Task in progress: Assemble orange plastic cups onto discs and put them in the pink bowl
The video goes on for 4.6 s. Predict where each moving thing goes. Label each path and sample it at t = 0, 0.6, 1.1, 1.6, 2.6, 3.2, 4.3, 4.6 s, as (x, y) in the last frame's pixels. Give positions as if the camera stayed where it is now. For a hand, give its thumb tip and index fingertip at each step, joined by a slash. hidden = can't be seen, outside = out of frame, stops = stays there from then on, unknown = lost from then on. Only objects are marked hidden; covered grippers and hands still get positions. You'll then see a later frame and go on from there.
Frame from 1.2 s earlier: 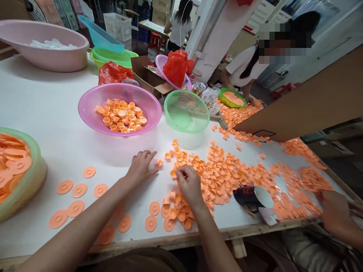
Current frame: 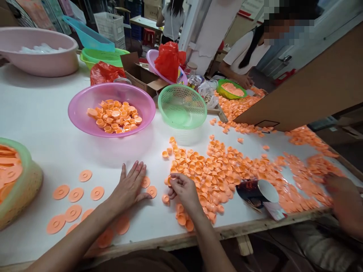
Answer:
orange plastic disc: (115, 200) (115, 200) (115, 200) (115, 200) (115, 200) (115, 200) (115, 200) (122, 197)
orange plastic disc: (132, 203) (132, 203) (132, 203) (132, 203) (132, 203) (132, 203) (133, 196) (130, 189)
orange plastic disc: (145, 182) (142, 182) (145, 180) (84, 90) hidden hidden hidden hidden
orange plastic disc: (151, 192) (149, 193) (149, 193) (149, 193) (151, 188) (127, 138) hidden hidden
small orange cup: (169, 181) (144, 179) (145, 178) (85, 90) hidden hidden hidden hidden
small orange cup: (166, 199) (166, 199) (166, 199) (158, 201) (144, 184) (107, 136) hidden hidden
small orange cup: hidden hidden hidden hidden hidden (175, 185) (135, 195) (133, 188)
left hand: (149, 193)/(147, 167) (140, 181)/(144, 181) (141, 182)/(140, 187) (104, 103)/(91, 91) (148, 189)/(149, 193) (124, 139)/(125, 141) (133, 198)/(130, 206) (127, 182)/(128, 187)
right hand: (169, 178)/(169, 178) (148, 178)/(147, 182) (145, 178)/(144, 181) (164, 205)/(160, 197) (155, 188)/(155, 193) (180, 187)/(170, 180) (138, 198)/(137, 206) (152, 170)/(149, 175)

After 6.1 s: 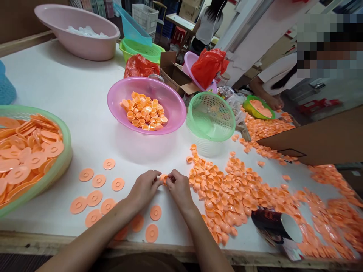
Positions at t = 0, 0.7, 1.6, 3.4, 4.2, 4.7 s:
orange plastic disc: (118, 184) (118, 184) (118, 184) (160, 195) (161, 194) (159, 154)
orange plastic disc: (163, 179) (165, 171) hidden hidden hidden hidden
small orange cup: hidden (193, 166) (158, 206) hidden hidden hidden
small orange cup: hidden hidden hidden hidden (161, 192) (160, 153)
left hand: (159, 181)/(162, 178) (162, 165)/(163, 168) (155, 209)/(157, 208) (157, 198)/(161, 191) (156, 191)/(155, 197) (158, 152)/(155, 156)
right hand: (169, 178)/(168, 182) (186, 165)/(182, 162) (161, 207)/(161, 211) unknown

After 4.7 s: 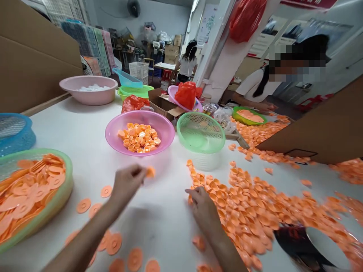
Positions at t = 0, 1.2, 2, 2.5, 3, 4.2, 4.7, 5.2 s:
orange plastic disc: (106, 191) (106, 191) (106, 191) (106, 191) (106, 191) (106, 191) (162, 222) (165, 223)
orange plastic disc: (135, 259) (155, 221) (149, 168) hidden hidden hidden hidden hidden
orange plastic disc: (152, 267) (152, 267) (152, 267) (160, 252) (165, 234) hidden hidden hidden
small orange cup: (191, 199) (157, 220) (149, 167) hidden hidden hidden hidden hidden
small orange cup: hidden hidden hidden (182, 240) (174, 237) hidden hidden hidden
small orange cup: hidden hidden hidden hidden hidden (193, 192) (170, 218) (168, 217)
left hand: (147, 171)/(146, 176) (156, 223)/(157, 223) (146, 171)/(144, 175) (155, 255)/(161, 258) (160, 238)/(165, 232) (123, 154)/(122, 155) (155, 222)/(158, 225) (162, 225)/(163, 226)
right hand: (191, 201)/(182, 195) (161, 220)/(161, 224) (180, 224)/(175, 219) (186, 236)/(182, 236) (178, 233)/(176, 237) (194, 188)/(192, 189) (177, 213)/(175, 215) (169, 220)/(168, 225)

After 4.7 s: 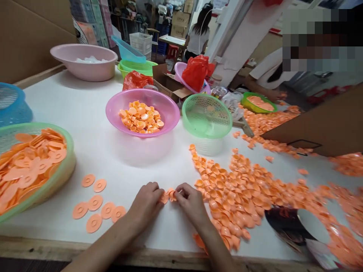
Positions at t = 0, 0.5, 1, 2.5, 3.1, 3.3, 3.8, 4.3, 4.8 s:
orange plastic disc: (119, 214) (119, 214) (119, 214) (163, 197) (164, 193) (163, 192) (164, 194) (163, 198) (166, 213)
small orange cup: (172, 195) (169, 193) (168, 189) hidden hidden hidden hidden hidden hidden
small orange cup: hidden hidden hidden (174, 196) (167, 193) (165, 191) (165, 190) (163, 195) (167, 210)
left hand: (158, 197)/(160, 200) (164, 200)/(165, 201) (162, 196)/(161, 202) (161, 198)/(162, 200) (160, 194)/(161, 195) (161, 193)/(163, 193) (161, 192)/(159, 198) (162, 201)/(165, 193) (164, 217)/(169, 207)
right hand: (179, 190)/(177, 192) (171, 196)/(170, 200) (169, 196)/(168, 202) (173, 198)/(172, 191) (170, 192)/(170, 192) (168, 190)/(168, 193) (166, 192)/(166, 195) (169, 202)/(167, 199) (169, 211)/(167, 208)

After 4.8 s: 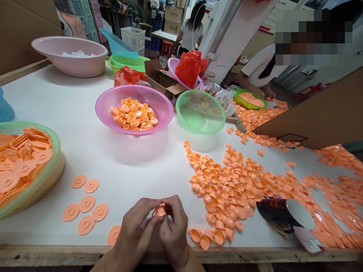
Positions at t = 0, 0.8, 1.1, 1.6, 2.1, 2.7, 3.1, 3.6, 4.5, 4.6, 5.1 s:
orange plastic disc: (79, 181) hidden hidden hidden hidden (168, 185) (157, 153) hidden hidden hidden hidden
orange plastic disc: (91, 185) (91, 185) (91, 185) (166, 186) (161, 174) (161, 174) (161, 174) (160, 176) stops
orange plastic disc: (87, 203) (87, 203) (86, 205) (127, 203) (162, 201) stops
orange plastic disc: (86, 224) (86, 224) (85, 227) (156, 222) (157, 219) stops
orange plastic disc: (100, 212) (100, 212) (99, 213) (168, 220) stops
small orange cup: hidden (192, 181) (193, 190) (182, 191) (167, 186) (169, 183) (158, 152) hidden hidden hidden hidden
small orange cup: hidden hidden hidden hidden hidden hidden hidden (191, 188) (163, 175) stops
left hand: (157, 215)/(163, 204) (126, 110)/(117, 102) (94, 197)/(90, 174) (170, 212)/(172, 182) (159, 186)/(163, 189) (165, 183)/(166, 189) (157, 162)/(160, 165) (160, 180)/(163, 173) (154, 179)/(160, 181) (155, 179)/(160, 181) (159, 175)/(160, 179)
right hand: (163, 208)/(161, 206) (202, 193)/(190, 185) (195, 187)/(191, 185) (186, 188)/(185, 191) (173, 185)/(172, 188) (171, 184)/(171, 187) (186, 187)/(180, 183) (193, 183)/(190, 186) (167, 175)/(167, 176) (167, 175)/(166, 177) (166, 176)/(165, 179)

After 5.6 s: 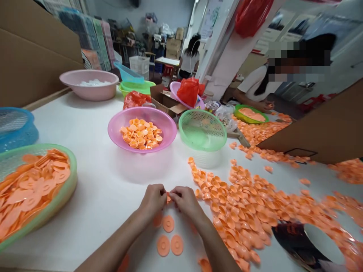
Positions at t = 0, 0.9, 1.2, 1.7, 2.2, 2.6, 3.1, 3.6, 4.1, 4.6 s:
orange plastic disc: (168, 224) (168, 224) (168, 224) (168, 224) (168, 224) (168, 224) (168, 224) (168, 224) (166, 211) (166, 212)
orange plastic disc: (157, 220) (155, 198) (155, 197) (155, 198) (154, 198) (156, 197) (155, 196) hidden hidden hidden
small orange cup: hidden (176, 199) (177, 199) (159, 196) (155, 196) (156, 194) (155, 193) hidden hidden hidden
small orange cup: hidden hidden hidden hidden hidden hidden hidden (194, 224) (186, 215) (168, 211)
left hand: (163, 192)/(165, 196) (152, 204)/(157, 196) (152, 201)/(156, 198) (151, 200)/(155, 197) (151, 198)/(155, 198) (151, 195)/(152, 199) (153, 196)/(152, 201) (162, 182)/(164, 179) (163, 213)/(167, 210) (165, 213)/(165, 214)
right hand: (174, 190)/(173, 194) (177, 197)/(177, 205) (178, 197)/(177, 198) (162, 192)/(163, 194) (158, 194)/(159, 196) (158, 193)/(159, 197) (158, 194)/(158, 198) (199, 228)/(193, 218) (186, 211)/(181, 209) (170, 208)/(171, 212)

